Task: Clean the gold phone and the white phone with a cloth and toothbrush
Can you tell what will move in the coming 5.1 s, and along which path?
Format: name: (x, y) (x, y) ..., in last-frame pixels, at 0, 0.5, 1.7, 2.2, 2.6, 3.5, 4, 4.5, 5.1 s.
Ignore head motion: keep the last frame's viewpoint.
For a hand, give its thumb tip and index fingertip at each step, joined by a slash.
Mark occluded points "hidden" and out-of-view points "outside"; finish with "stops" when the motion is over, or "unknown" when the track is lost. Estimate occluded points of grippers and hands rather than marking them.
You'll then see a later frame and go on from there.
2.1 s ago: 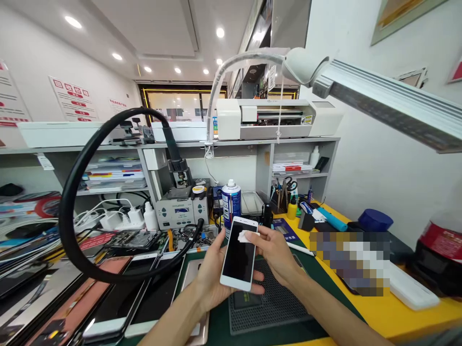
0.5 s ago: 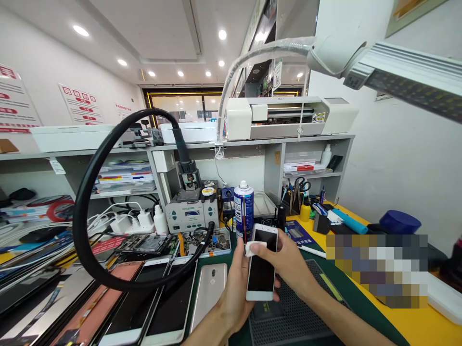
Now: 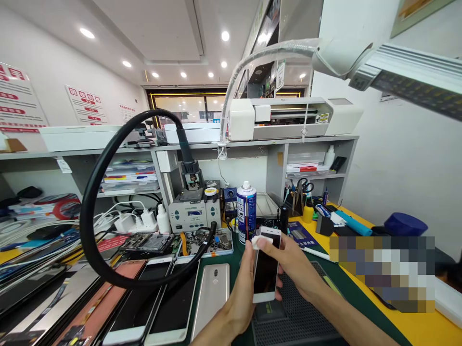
white smartphone: (266, 265) (252, 250) (251, 254) (262, 263) (267, 267) (262, 257) (255, 250) (253, 252) (253, 254)
small white cloth: (257, 242) (245, 280) (264, 272) (272, 231) (276, 229) (249, 264) (246, 283) (255, 284) (265, 273)
left hand: (248, 239)/(281, 256) (235, 234)/(265, 238) (240, 235)/(260, 240) (250, 239)/(281, 255) (255, 243)/(286, 261) (242, 239)/(269, 241) (235, 234)/(264, 233) (242, 233)/(266, 238) (243, 236)/(262, 239)
right hand: (259, 239)/(259, 243) (243, 285)/(247, 249) (261, 272)/(258, 258) (275, 227)/(269, 234) (275, 225)/(277, 241) (250, 265)/(252, 246) (248, 289)/(247, 244) (255, 291)/(249, 249) (264, 274)/(257, 261)

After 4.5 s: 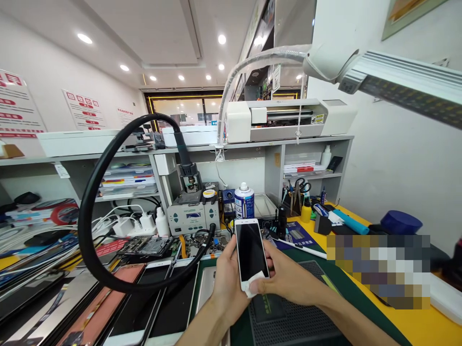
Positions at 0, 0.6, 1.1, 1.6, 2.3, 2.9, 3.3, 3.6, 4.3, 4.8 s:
white smartphone: (252, 253) (251, 255) (256, 260) (261, 259) (263, 256) (258, 257) (263, 263) (256, 256) (245, 247) (241, 245)
small white cloth: (253, 284) (263, 273) (263, 256) (263, 251) (264, 245) (263, 259) (273, 228) (261, 248) (263, 275) (258, 268)
left hand: (240, 234)/(264, 239) (241, 237)/(260, 240) (246, 237)/(270, 251) (247, 237)/(266, 240) (247, 238)/(270, 245) (248, 239)/(272, 251) (254, 243)/(279, 255) (247, 238)/(267, 242) (236, 232)/(256, 235) (231, 233)/(250, 233)
right hand: (254, 291)/(247, 250) (262, 274)/(256, 262) (261, 252)/(257, 261) (261, 246)/(265, 261) (264, 238)/(264, 256) (261, 256)/(263, 243) (275, 226)/(274, 235) (262, 246)/(262, 238) (260, 278)/(254, 264) (258, 271)/(252, 241)

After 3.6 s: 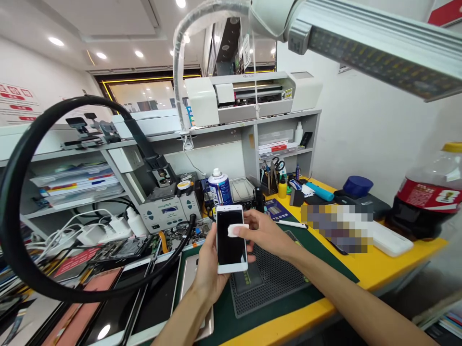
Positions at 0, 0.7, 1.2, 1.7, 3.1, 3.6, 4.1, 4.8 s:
white smartphone: (231, 238) (220, 233) (216, 231) (215, 234) (231, 242) (237, 237) (239, 236) (249, 245)
small white cloth: (235, 231) (236, 255) (233, 249) (231, 252) (232, 241) (237, 223) (252, 237) (255, 214)
left hand: (221, 224)/(241, 224) (210, 220)/(231, 219) (205, 221)/(224, 218) (204, 221)/(221, 222) (217, 229)/(233, 219) (241, 238)/(243, 225) (240, 249)/(240, 223) (247, 261)/(249, 231)
right hand: (234, 229)/(237, 221) (232, 259)/(228, 247) (231, 253)/(227, 225) (231, 255)/(231, 237) (227, 240)/(233, 206) (238, 219)/(239, 208) (248, 230)/(238, 212) (255, 207)/(256, 222)

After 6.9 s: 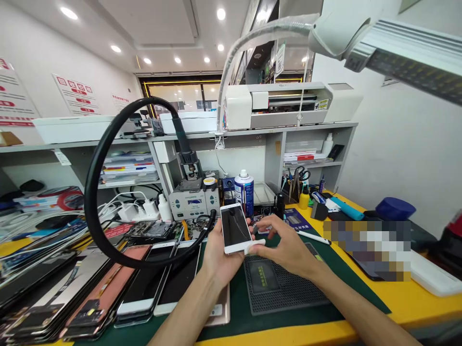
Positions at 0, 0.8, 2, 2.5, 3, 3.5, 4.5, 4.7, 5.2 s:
white smartphone: (235, 228) (233, 226) (236, 226) (239, 229) (236, 224) (236, 223) (247, 230) (250, 230) (263, 244)
small white cloth: (253, 247) (262, 243) (252, 257) (247, 262) (251, 254) (257, 252) (242, 267) (243, 259) (257, 232)
left hand: (226, 217)/(245, 216) (221, 214)/(240, 209) (219, 216)/(247, 215) (222, 218)/(251, 220) (221, 216)/(245, 215) (222, 213)/(247, 211) (236, 220)/(254, 216) (234, 221)/(253, 215) (247, 226)/(267, 227)
right hand: (252, 249)/(255, 228) (261, 245)/(266, 247) (248, 258)/(262, 257) (240, 262)/(258, 248) (247, 254)/(258, 246) (252, 251)/(262, 242) (240, 267)/(246, 233) (240, 260)/(249, 233) (256, 228)/(265, 224)

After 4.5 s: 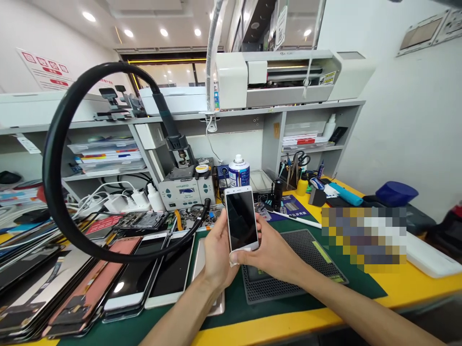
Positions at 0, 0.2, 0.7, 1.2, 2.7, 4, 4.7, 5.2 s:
white smartphone: (242, 220) (245, 219) (259, 234) (264, 238) (230, 217) (230, 226) (250, 239) (212, 202)
small white cloth: (237, 258) (238, 250) (252, 221) (268, 204) (244, 241) (249, 241) (274, 220) (291, 206)
left hand: (229, 210)/(250, 205) (228, 211)/(248, 203) (242, 215)/(264, 215) (249, 216)/(276, 230) (216, 204)/(237, 199) (248, 219)/(225, 212) (241, 231)/(250, 214) (202, 197)/(209, 184)
right hand: (234, 259)/(241, 222) (234, 251)/(244, 222) (252, 218)/(261, 212) (267, 200)/(267, 215) (238, 241)/(242, 257) (248, 246)/(244, 243) (261, 258)/(246, 257) (292, 206)/(286, 204)

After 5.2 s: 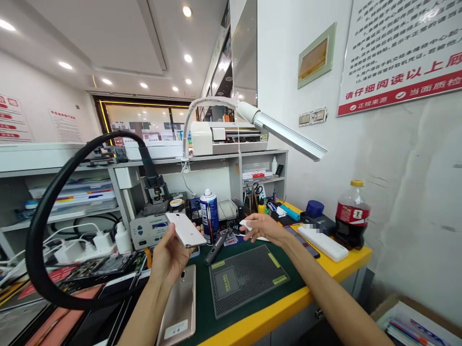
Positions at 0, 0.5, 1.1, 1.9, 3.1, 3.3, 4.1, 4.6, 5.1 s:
small white cloth: (245, 225) (236, 233) (224, 230) (260, 221) (263, 212) (266, 212) (268, 214) stops
white toothbrush: (261, 238) (261, 238) (261, 238) (261, 238) (261, 238) (261, 238) (261, 238) (260, 237) (251, 231)
left hand: (177, 226)/(183, 215) (168, 225)/(181, 216) (170, 226)/(189, 218) (171, 228)/(186, 218) (172, 229)/(188, 219) (172, 228)/(188, 219) (172, 228)/(186, 218) (174, 229)/(188, 219) (175, 228)/(193, 220)
right hand: (245, 224)/(243, 225) (237, 231)/(235, 229) (227, 230)/(225, 227) (258, 214)/(258, 214) (265, 207)/(266, 206) (267, 207)/(268, 205) (270, 208)/(272, 205) (257, 233)/(257, 232) (254, 242)/(251, 237)

